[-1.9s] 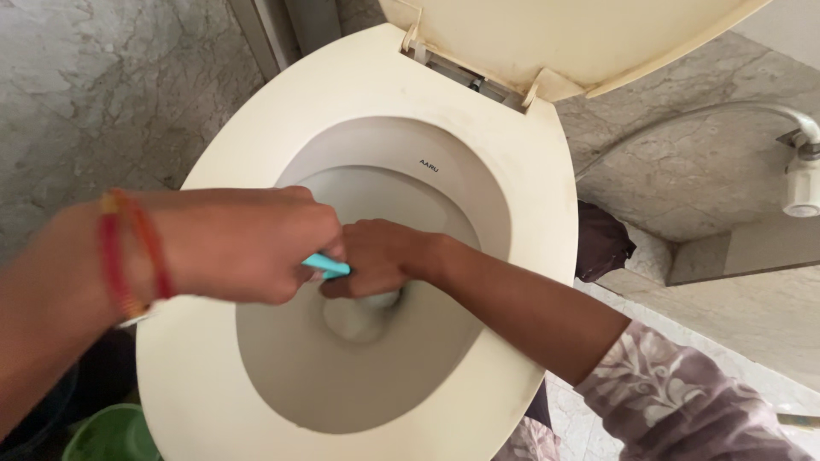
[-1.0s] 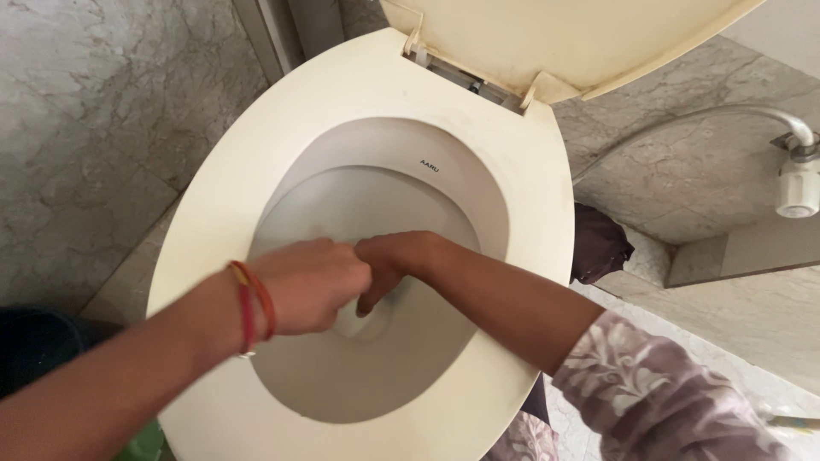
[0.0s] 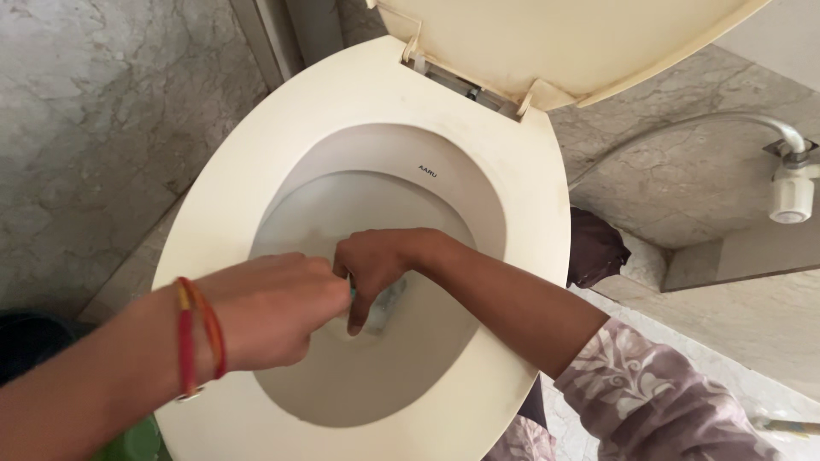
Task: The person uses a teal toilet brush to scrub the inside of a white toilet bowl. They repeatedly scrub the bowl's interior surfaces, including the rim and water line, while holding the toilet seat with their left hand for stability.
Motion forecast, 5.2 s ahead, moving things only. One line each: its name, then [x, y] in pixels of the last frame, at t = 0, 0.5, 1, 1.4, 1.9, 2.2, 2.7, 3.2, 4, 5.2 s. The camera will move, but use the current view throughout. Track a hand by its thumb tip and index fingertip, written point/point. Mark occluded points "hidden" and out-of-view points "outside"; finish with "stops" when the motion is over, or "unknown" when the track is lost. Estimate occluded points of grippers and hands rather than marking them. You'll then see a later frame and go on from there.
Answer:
teal toilet brush: [355, 293] [335, 295] [312, 336] [282, 313] [372, 279] [355, 278] [330, 276] [373, 283] hidden [422, 284]
left hand: [285, 321]/[313, 322] [273, 325]/[305, 324] [209, 411]/[246, 391] [148, 353]/[183, 335] [292, 340]/[301, 347] [345, 308]/[349, 322] [276, 284]/[305, 277] [312, 292]/[333, 299] [330, 305]/[350, 302] [326, 269]/[348, 245]
right hand: [364, 331]/[358, 307] [340, 342]/[343, 311] [319, 378]/[311, 339] [302, 316]/[265, 288] [362, 289]/[340, 279] [385, 275]/[386, 272] [342, 310]/[355, 285] [365, 316]/[358, 287] [377, 278]/[361, 266] [435, 297]/[449, 300]

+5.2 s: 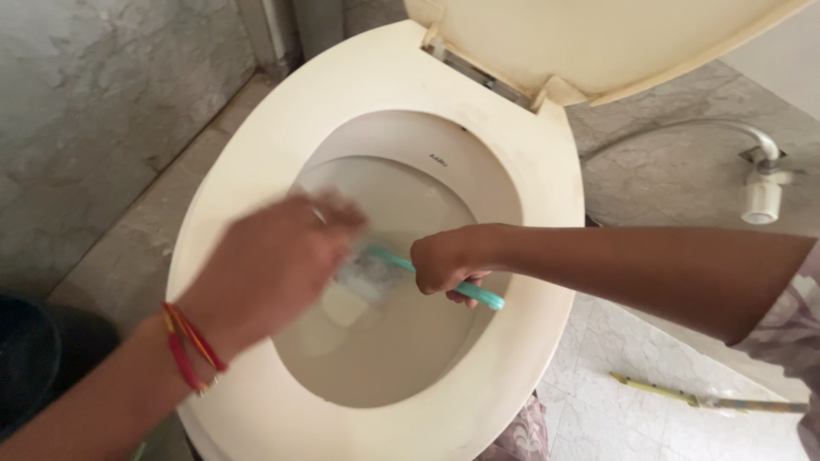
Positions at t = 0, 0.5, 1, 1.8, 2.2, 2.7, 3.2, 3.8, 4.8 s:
teal toilet brush: [423, 273] [432, 252] [446, 255] [466, 199] [447, 217] [453, 164] [436, 138] [547, 180] [401, 105]
left hand: [340, 253]/[362, 230] [317, 155]/[308, 96] [312, 139]/[276, 90] [310, 142]/[274, 95] [308, 139]/[272, 94] [308, 140]/[271, 94] [311, 139]/[274, 93] [309, 142]/[275, 95] [312, 146]/[310, 104]
right hand: [435, 286]/[448, 290] [474, 270]/[472, 268] [485, 250]/[498, 258] [488, 198]/[475, 199] [454, 229]/[432, 224] [458, 170]/[454, 165] [437, 170]/[481, 119] [640, 149]/[707, 148] [408, 127]/[431, 104]

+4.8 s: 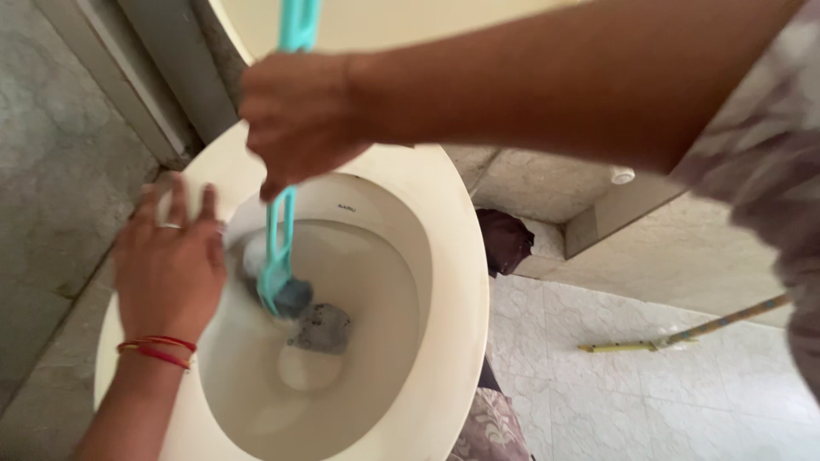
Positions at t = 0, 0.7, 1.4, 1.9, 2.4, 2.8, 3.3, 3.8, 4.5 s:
teal toilet brush: [284, 173] [332, 170] [413, 168] [411, 120] [336, 120] [423, 124] [465, 117] [305, 219] [372, 268]
left hand: [220, 226]/[208, 190] [210, 228]/[202, 189] [201, 221]/[192, 181] [204, 224]/[196, 182] [199, 222]/[193, 180] [185, 216]/[169, 182] [184, 218]/[165, 185] [188, 217]/[164, 185] [190, 215]/[166, 184]
right hand: [296, 189]/[312, 165] [338, 163]/[316, 183] [419, 164]/[384, 170] [413, 124]/[380, 132] [352, 120]/[309, 129] [432, 135]/[393, 139] [480, 139]/[431, 137] [329, 224]/[270, 231] [390, 268]/[324, 265]

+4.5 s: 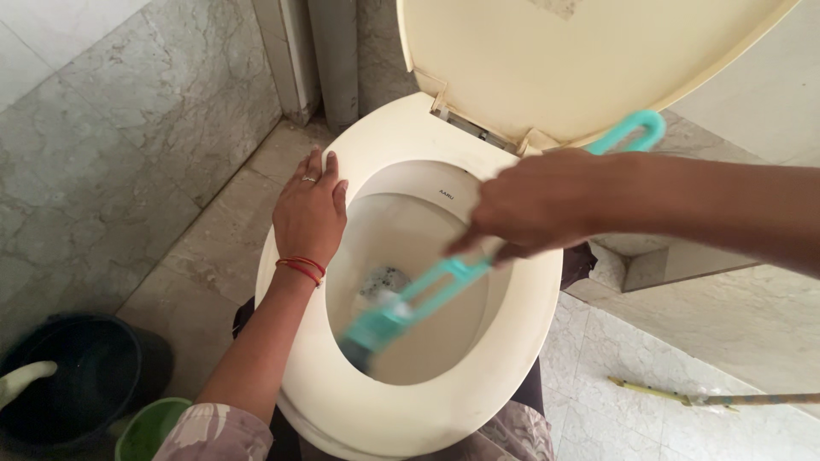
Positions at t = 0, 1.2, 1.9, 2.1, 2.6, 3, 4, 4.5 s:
teal toilet brush: [487, 255] [549, 137] [440, 167] [533, 152] [498, 147] [481, 239] [490, 167] [462, 208]
left hand: [344, 182]/[332, 155] [328, 178]/[313, 158] [328, 180]/[313, 161] [328, 181]/[314, 162] [328, 180]/[313, 161] [328, 178]/[314, 158] [327, 177]/[312, 158] [329, 186]/[342, 158]
right hand: [503, 259]/[449, 244] [576, 135]/[587, 125] [464, 166]/[418, 177] [530, 157]/[492, 163] [506, 156]/[470, 160] [512, 245]/[444, 243] [484, 181]/[473, 179] [473, 215]/[423, 218]

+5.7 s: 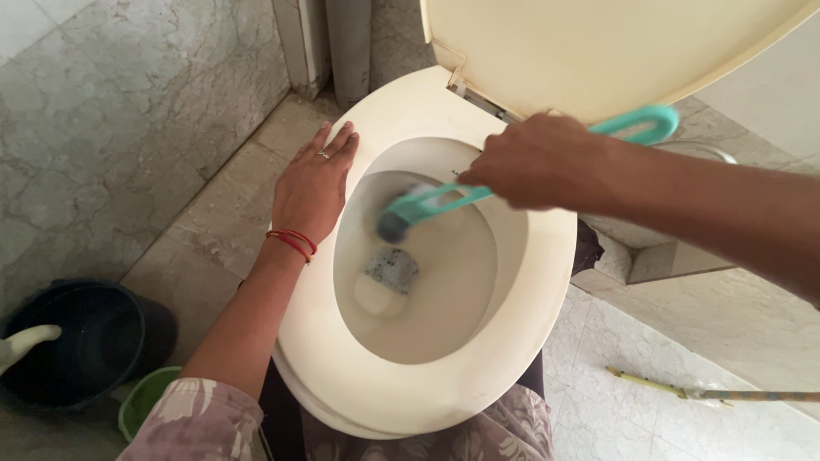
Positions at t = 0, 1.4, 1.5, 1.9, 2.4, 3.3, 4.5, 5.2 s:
teal toilet brush: [500, 182] [457, 244] [454, 250] [451, 244] [444, 246] [477, 227] [448, 269] [441, 266]
right hand: [517, 194]/[462, 194] [464, 247]/[449, 251] [459, 255]/[456, 259] [457, 251]/[440, 255] [449, 255]/[438, 258] [472, 230]/[458, 236] [442, 279]/[445, 283] [444, 279]/[448, 284]

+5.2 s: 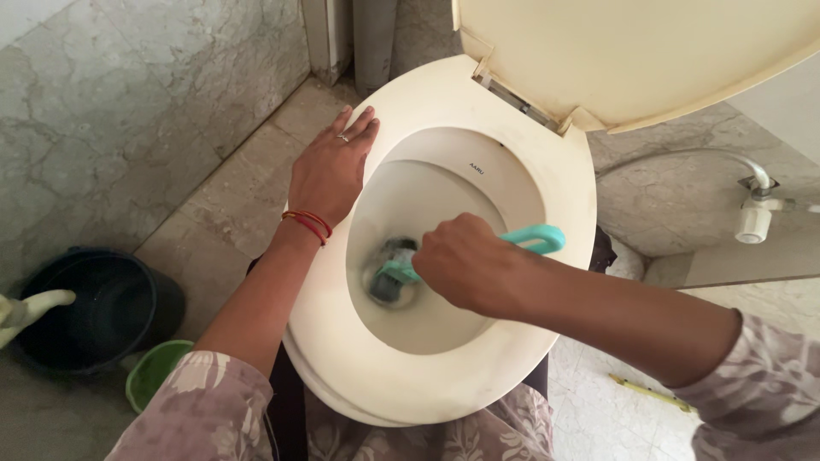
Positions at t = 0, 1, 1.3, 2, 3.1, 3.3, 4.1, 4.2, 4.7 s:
teal toilet brush: [455, 259] [477, 258] [461, 246] [455, 254] [527, 240] [491, 230] [531, 165] [580, 151] [547, 134]
right hand: [457, 272]/[460, 277] [475, 263]/[477, 271] [463, 261]/[466, 266] [460, 272]/[462, 275] [528, 244]/[480, 238] [499, 233]/[471, 230] [542, 177]/[488, 171] [576, 171]/[518, 165] [552, 150]/[506, 140]

